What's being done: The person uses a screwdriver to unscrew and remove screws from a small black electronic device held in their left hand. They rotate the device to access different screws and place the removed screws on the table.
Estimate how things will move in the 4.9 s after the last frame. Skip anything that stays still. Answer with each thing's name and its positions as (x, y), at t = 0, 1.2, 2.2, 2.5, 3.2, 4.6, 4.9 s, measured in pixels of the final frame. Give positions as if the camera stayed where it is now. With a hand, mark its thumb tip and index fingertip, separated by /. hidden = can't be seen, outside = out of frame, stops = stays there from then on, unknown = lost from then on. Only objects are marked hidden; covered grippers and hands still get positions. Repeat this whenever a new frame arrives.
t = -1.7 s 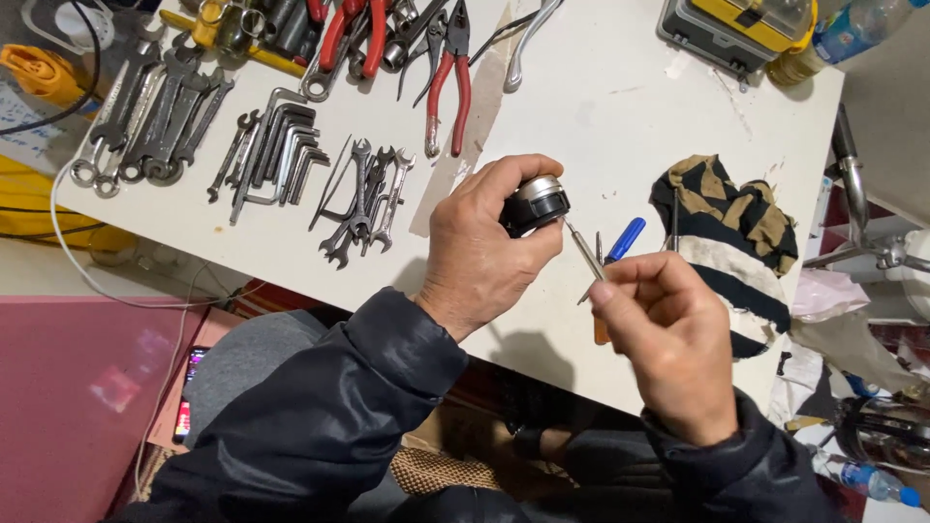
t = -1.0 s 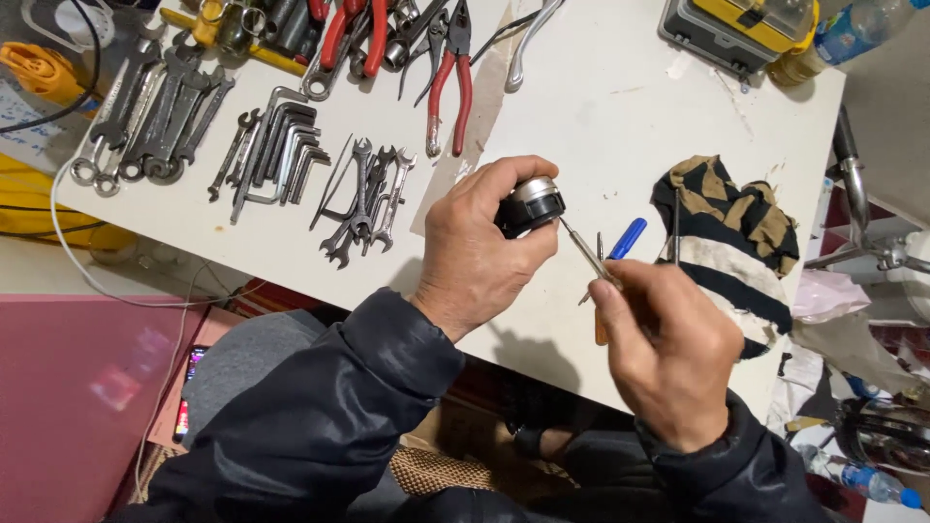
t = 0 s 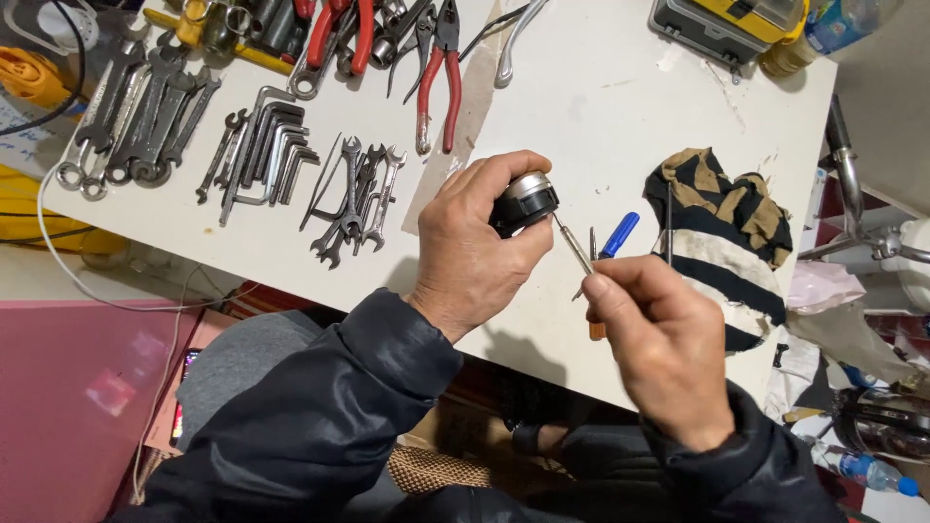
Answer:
small clear-handled tester screwdriver: (586, 261) (584, 260) (600, 239) (596, 245) (595, 266) (580, 275) (580, 275)
left hand: (538, 215)/(544, 169) (534, 215)/(543, 168) (508, 151)/(527, 165) (510, 154)/(528, 164) (507, 152)/(524, 162) (518, 154)/(520, 146) (518, 155)/(520, 147)
right hand: (592, 285)/(589, 279) (598, 270)/(584, 280) (599, 255)/(601, 231) (596, 266)/(605, 233) (592, 275)/(596, 251) (579, 280)/(574, 260) (578, 281)/(575, 259)

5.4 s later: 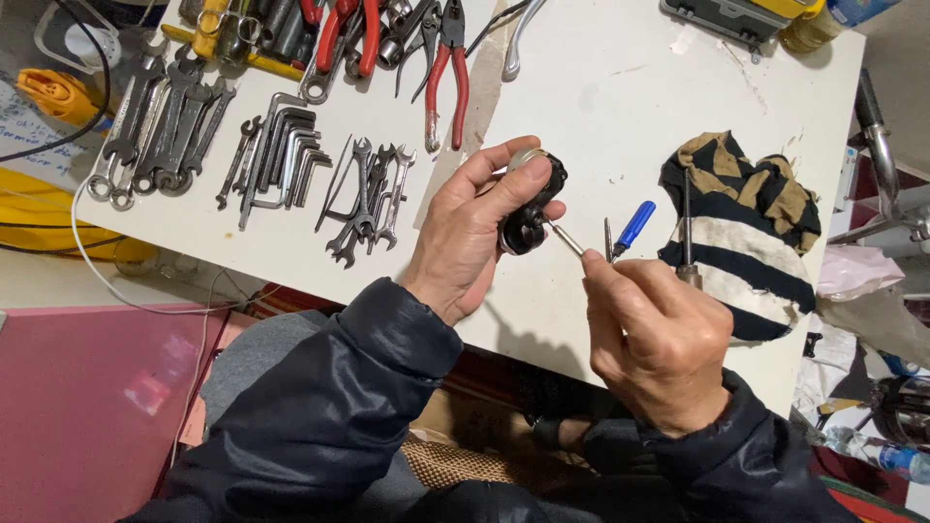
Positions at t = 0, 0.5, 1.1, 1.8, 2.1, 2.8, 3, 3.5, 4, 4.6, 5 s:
small clear-handled tester screwdriver: (580, 251) (589, 263) (586, 262) (599, 272) (587, 265) (586, 268) (601, 268) (590, 267) stops
left hand: (540, 162)/(536, 144) (538, 168)/(541, 140) (543, 178)/(542, 138) (545, 189)/(547, 153) (547, 186)/(547, 148) (548, 192)/(546, 151) (550, 196)/(546, 155) (553, 202)/(551, 159) stops
right hand: (601, 272)/(581, 265) (591, 286)/(588, 263) (600, 280)/(585, 257) (592, 283)/(613, 285) (597, 278)/(591, 293) (599, 260)/(600, 284) (588, 276)/(610, 273) (599, 268)/(601, 312) (597, 277)/(594, 282) (592, 281)/(595, 280) (600, 279)/(599, 276)

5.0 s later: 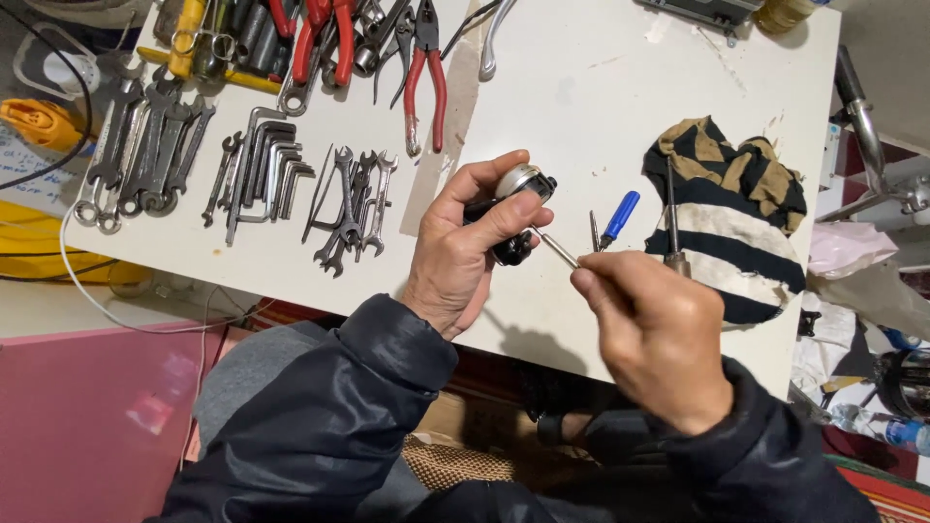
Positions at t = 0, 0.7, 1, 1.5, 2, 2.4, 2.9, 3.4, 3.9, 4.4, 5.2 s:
small black device with silver cap and clamp: (517, 208) (518, 195) (524, 196) (519, 190) (523, 188) (518, 185) (512, 183) (545, 217) (554, 226) (556, 229) (548, 232)
small clear-handled tester screwdriver: (573, 263) (581, 264) (570, 255) (567, 258) (567, 257) (562, 255) (569, 257) (619, 217) (616, 213) (629, 213) (619, 218)
left hand: (528, 199)/(524, 161) (493, 171)/(518, 149) (520, 189)/(542, 154) (509, 179)/(540, 166) (510, 176)/(541, 167) (504, 175)/(537, 163) (485, 161)/(525, 155) (523, 186)/(550, 211) (533, 200)/(563, 216) (540, 200)/(570, 222) (535, 189)/(555, 219)
right hand: (580, 274)/(580, 271) (575, 274)/(580, 260) (573, 275)/(578, 251) (575, 268)/(566, 271) (575, 269)/(565, 272) (576, 258)/(574, 277) (584, 263)/(567, 266) (566, 242)/(587, 216) (570, 239)/(591, 222) (590, 228)/(597, 240) (585, 230)/(587, 256)

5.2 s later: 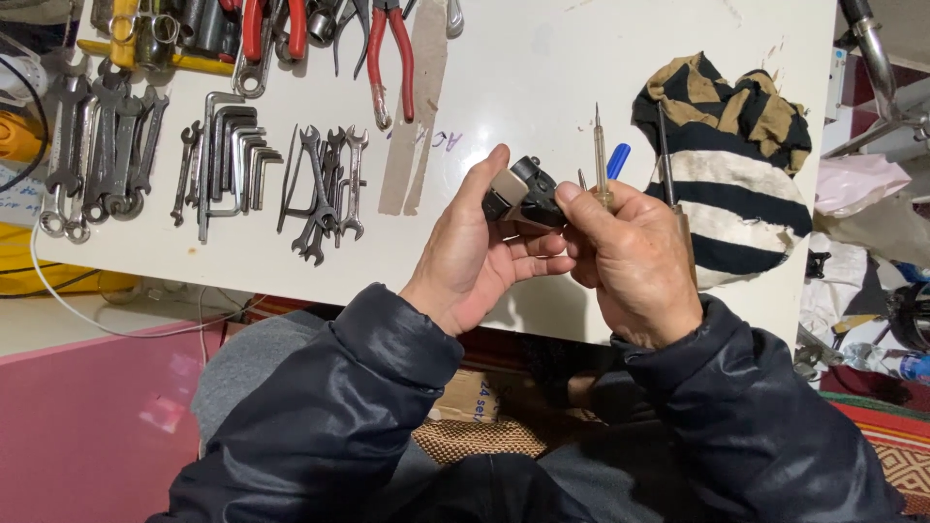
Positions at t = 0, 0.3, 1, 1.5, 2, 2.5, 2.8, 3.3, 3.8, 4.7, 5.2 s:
small black device with silver cap and clamp: (526, 195) (521, 196) (520, 198) (520, 199) (518, 188) (487, 166) (489, 166) (491, 173) stops
small clear-handled tester screwdriver: (602, 171) (595, 172) (606, 173) (588, 188) (602, 179) (564, 236) (567, 239) stops
left hand: (504, 148)/(534, 179) (497, 139)/(552, 198) (495, 141)/(539, 210) (500, 143)/(540, 201) (502, 137)/(542, 175) (468, 119)/(505, 119) (472, 117)/(506, 117) stops
right hand: (566, 188)/(570, 217) (559, 190)/(573, 222) (557, 201)/(557, 196) (544, 225)/(551, 204) (560, 217)/(573, 206) (567, 250)/(567, 223) (565, 250)/(563, 224) stops

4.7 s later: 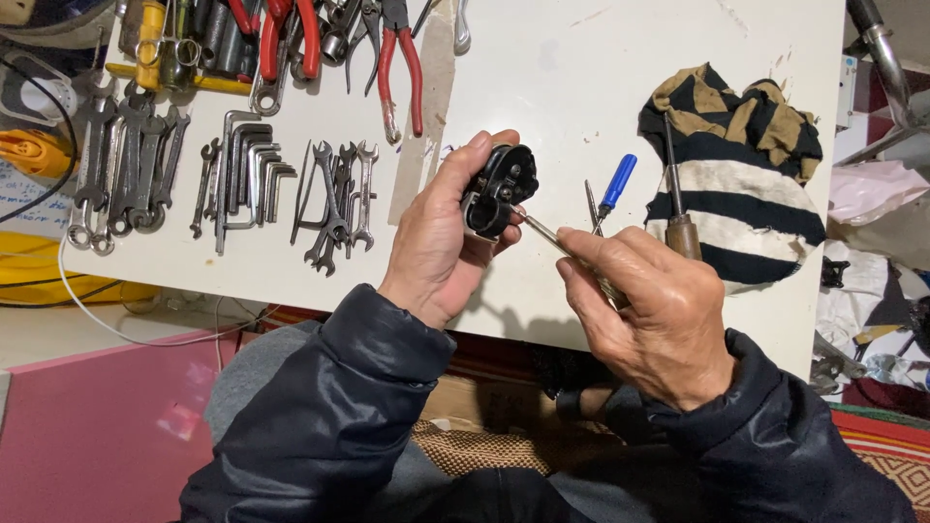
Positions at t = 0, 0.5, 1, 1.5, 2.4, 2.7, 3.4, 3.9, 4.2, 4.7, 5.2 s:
small clear-handled tester screwdriver: (570, 254) (570, 256) (557, 249) (541, 262) (538, 260) (547, 271) (537, 268) (535, 263) (537, 263) (564, 239) (535, 238)
left hand: (484, 141)/(516, 140) (482, 135)/(515, 136) (484, 140)/(508, 125) (471, 145)/(506, 141) (467, 141)/(510, 143) (468, 142)/(512, 143) (469, 149)/(509, 146) (474, 151)/(513, 143) (472, 152)/(511, 144) (450, 142)/(484, 130) (465, 154)/(478, 128)
right hand: (565, 262)/(561, 237) (565, 263)/(563, 237) (559, 268)/(556, 243) (555, 271)/(544, 257) (557, 264)/(546, 268) (563, 262)/(545, 269) (545, 278)/(544, 274) (557, 267)/(552, 278) (560, 258)/(549, 273) (566, 250)/(569, 234) (547, 258)/(545, 245)

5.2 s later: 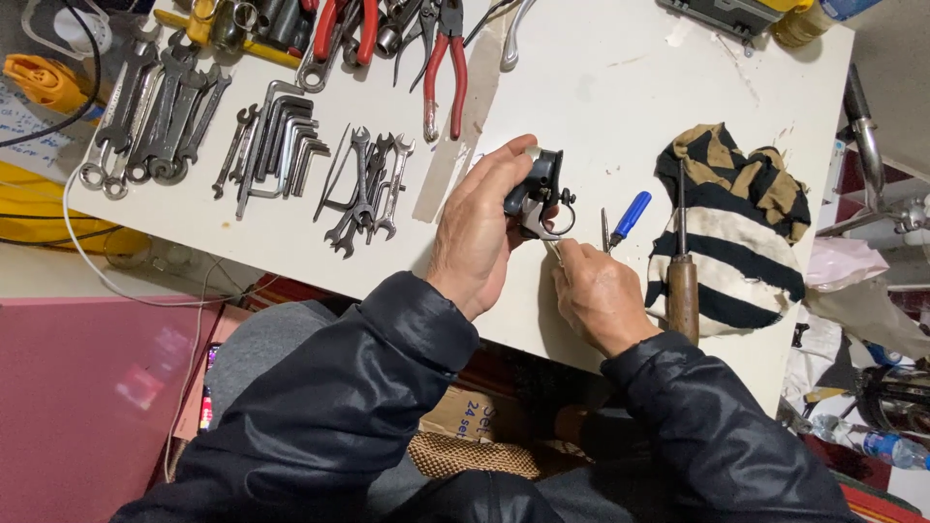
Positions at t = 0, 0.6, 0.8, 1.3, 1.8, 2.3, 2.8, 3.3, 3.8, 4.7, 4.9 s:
small black device with silver cap and clamp: (541, 187) (539, 195) (541, 200) (536, 189) (519, 182) (508, 178) (508, 184) (509, 187) (508, 191) (551, 201) (565, 202)
small clear-handled tester screwdriver: (557, 253) (558, 250) (560, 271) stops
large wooden-handled screwdriver: (682, 256) (682, 256) (682, 256) (682, 257) (757, 231) (658, 267) (667, 267) (652, 282) (642, 290) (677, 232) (669, 227)
left hand: (523, 160)/(532, 140) (532, 154)/(542, 150) (532, 157)/(547, 153) (521, 140)/(545, 133) (505, 131)/(537, 123) (505, 129)/(533, 112) (516, 137)/(529, 116) (525, 147)/(533, 124) (530, 154)/(529, 126) (545, 161)/(537, 135) (563, 167)/(552, 135)
right hand: (561, 274)/(560, 262) (564, 272)/(564, 254) (571, 258)/(580, 248) (662, 294)/(705, 279) (763, 299)/(767, 253) (690, 330)/(696, 275) (698, 323)/(718, 271) (685, 345)/(697, 290) (681, 351)/(668, 308) (674, 270)/(704, 239) (669, 230)/(714, 196)

